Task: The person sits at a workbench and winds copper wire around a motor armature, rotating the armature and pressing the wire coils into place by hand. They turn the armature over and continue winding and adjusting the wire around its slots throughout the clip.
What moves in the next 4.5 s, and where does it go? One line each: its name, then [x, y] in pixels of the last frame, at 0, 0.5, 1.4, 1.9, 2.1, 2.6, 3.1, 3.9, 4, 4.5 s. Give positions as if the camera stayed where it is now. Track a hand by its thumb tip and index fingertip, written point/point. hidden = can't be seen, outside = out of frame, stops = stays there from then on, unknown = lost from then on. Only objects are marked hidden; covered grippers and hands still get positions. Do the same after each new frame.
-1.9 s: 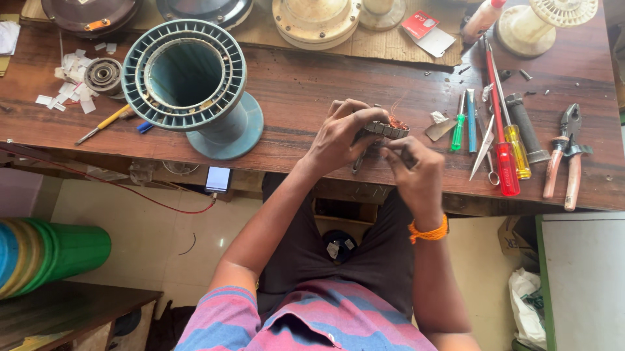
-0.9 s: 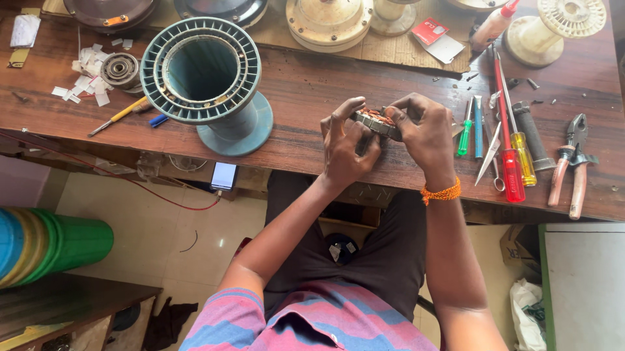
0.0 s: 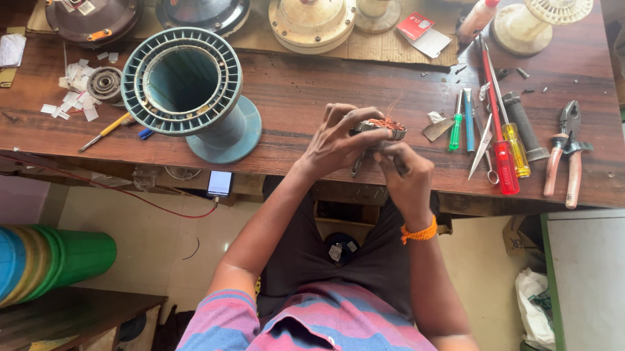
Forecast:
thin copper wire: [377, 153] [386, 143] [390, 108] [387, 143] [374, 154] [386, 166] [374, 110] [393, 142] [389, 144] [383, 149]
left hand: [372, 145]/[386, 134] [369, 141]/[363, 140] [379, 144]/[385, 118] [375, 142]/[382, 119] [376, 144]/[386, 124] [374, 147]/[366, 145] [367, 137]/[359, 139] [378, 145]/[385, 123] stops
right hand: [378, 152]/[385, 152] [388, 144]/[393, 142] [393, 105]/[396, 104] [388, 145]/[392, 144] [377, 154]/[382, 158] [389, 168]/[394, 169] [377, 110]/[380, 109] [396, 142]/[400, 142] [391, 144]/[396, 146] [385, 151]/[391, 150]

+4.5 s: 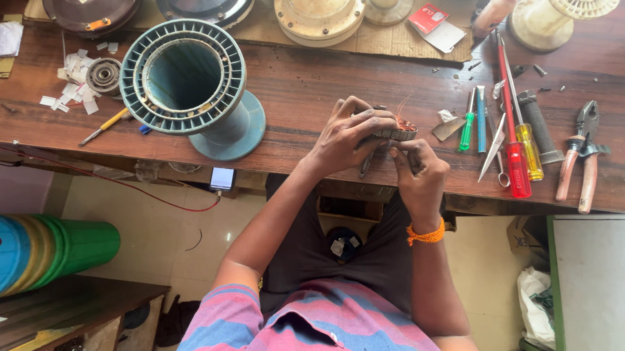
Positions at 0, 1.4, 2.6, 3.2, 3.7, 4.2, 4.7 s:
motor armature with copper coils: [390, 129] [382, 125] [386, 126] [382, 124] [379, 125] [377, 127] [372, 124]
thin copper wire: [391, 147] [386, 101] [386, 144] [380, 144] [381, 153] [380, 159] [384, 136]
left hand: [385, 143]/[394, 123] [375, 138]/[366, 137] [381, 138]/[373, 126] [378, 136]/[369, 128] [365, 150]/[381, 145] [375, 151]/[377, 147] [369, 144]/[363, 147]
right hand: [392, 149]/[399, 149] [389, 98]/[394, 97] [388, 145]/[392, 141] [383, 146]/[386, 143] [381, 155]/[384, 152] [383, 160]/[385, 158] [388, 134]/[394, 132]

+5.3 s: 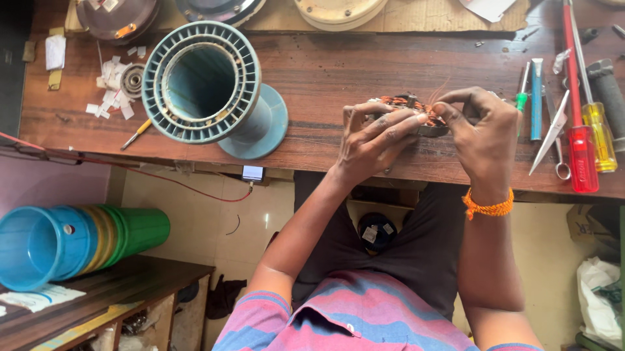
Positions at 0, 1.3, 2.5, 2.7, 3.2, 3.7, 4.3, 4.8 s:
thin copper wire: [435, 105] [421, 145] [410, 100] [423, 94] [444, 124] [419, 139] [424, 148] [421, 146]
left hand: [415, 138]/[421, 119] [403, 144]/[422, 141] [402, 127]/[394, 127] [415, 131]/[404, 127] [418, 132]/[423, 111] [416, 132]/[423, 110] [415, 141]/[425, 140] [408, 129]/[401, 131]
right hand: [437, 102]/[445, 97] [420, 147]/[428, 148] [413, 98]/[421, 97] [425, 91]/[430, 88] [447, 124]/[454, 120] [422, 139]/[426, 138] [423, 146]/[430, 155] [422, 146]/[431, 150]

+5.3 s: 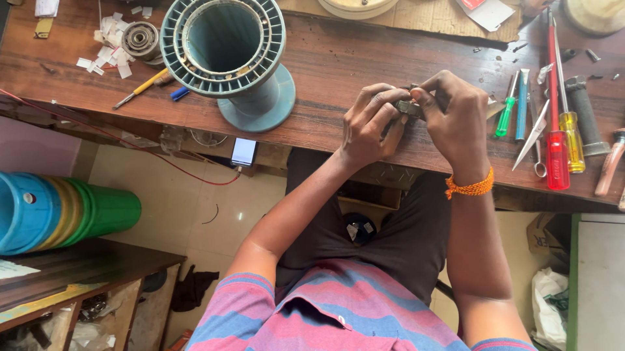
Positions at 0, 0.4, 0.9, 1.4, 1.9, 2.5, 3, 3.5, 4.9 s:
motor armature with copper coils: [408, 104] [426, 110] [423, 110] [422, 109] [422, 109] [419, 107] [413, 104] [423, 109] [410, 106]
thin copper wire: [412, 92] [440, 94] [433, 124] [434, 126] [414, 135] [418, 145] [422, 92] [453, 104] [426, 112]
left hand: [402, 115]/[399, 112] [424, 128]/[427, 103] [421, 127]/[427, 101] [425, 127]/[429, 101] [414, 128]/[424, 110] [411, 126]/[402, 123] [409, 116]/[404, 112] [423, 126]/[428, 101] [415, 123]/[402, 124]
right hand: [414, 89]/[423, 90] [443, 93]/[448, 91] [437, 123]/[444, 123] [438, 124]/[444, 126] [416, 134]/[420, 139] [420, 144]/[427, 143] [425, 87]/[430, 88] [454, 100]/[459, 98] [429, 111]/[438, 113]

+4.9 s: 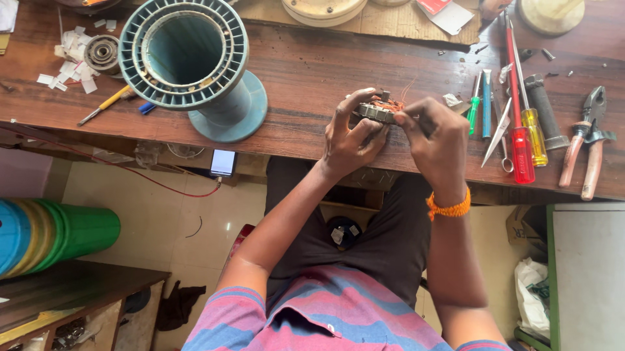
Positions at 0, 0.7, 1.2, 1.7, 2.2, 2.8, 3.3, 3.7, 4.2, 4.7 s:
motor armature with copper coils: [381, 109] [380, 111] [395, 112] [394, 112] [391, 111] [378, 110] [379, 110] [393, 112] stops
thin copper wire: [395, 115] [389, 99] [412, 100] [411, 135] [392, 141] [390, 115] [388, 99] [408, 99] [407, 128] [384, 139]
left hand: [386, 126]/[375, 128] [387, 126]/[379, 121] [391, 125]/[379, 126] [389, 125]/[373, 130] [385, 129]/[398, 131] [380, 125]/[371, 125] [382, 124]/[372, 125] [400, 131]/[387, 119] [393, 127]/[400, 108] [380, 134]/[391, 106]
right hand: [398, 114]/[408, 116] [392, 98]/[399, 98] [413, 96]/[420, 98] [414, 133]/[420, 134] [390, 140]/[391, 131] [394, 114]/[397, 109] [391, 99]/[394, 96] [411, 99]/[414, 96] [412, 129]/[417, 126] [387, 138]/[391, 139]

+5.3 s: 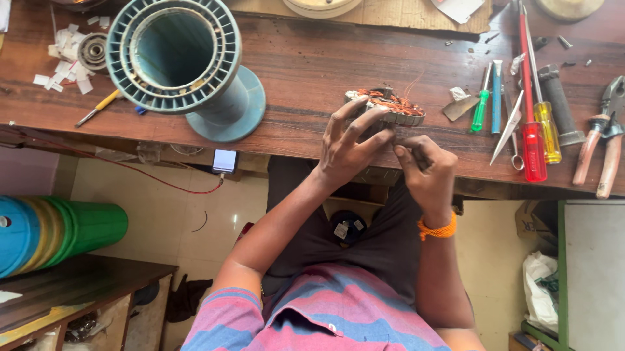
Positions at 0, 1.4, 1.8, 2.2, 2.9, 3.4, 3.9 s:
thin copper wire: [395, 146] [425, 113] [400, 133] [398, 139] [395, 117] [391, 101] [402, 91]
left hand: [388, 136]/[391, 132] [404, 130]/[401, 102] [398, 129]/[401, 107] [388, 133]/[400, 131] [385, 121]/[379, 121] [383, 120]/[381, 119] [389, 122]/[386, 121]
right hand: [397, 146]/[402, 146] [426, 112]/[430, 108] [401, 130]/[407, 127] [398, 136]/[402, 140] [397, 117]/[406, 115] [392, 100]/[401, 98] [403, 91]/[408, 89]

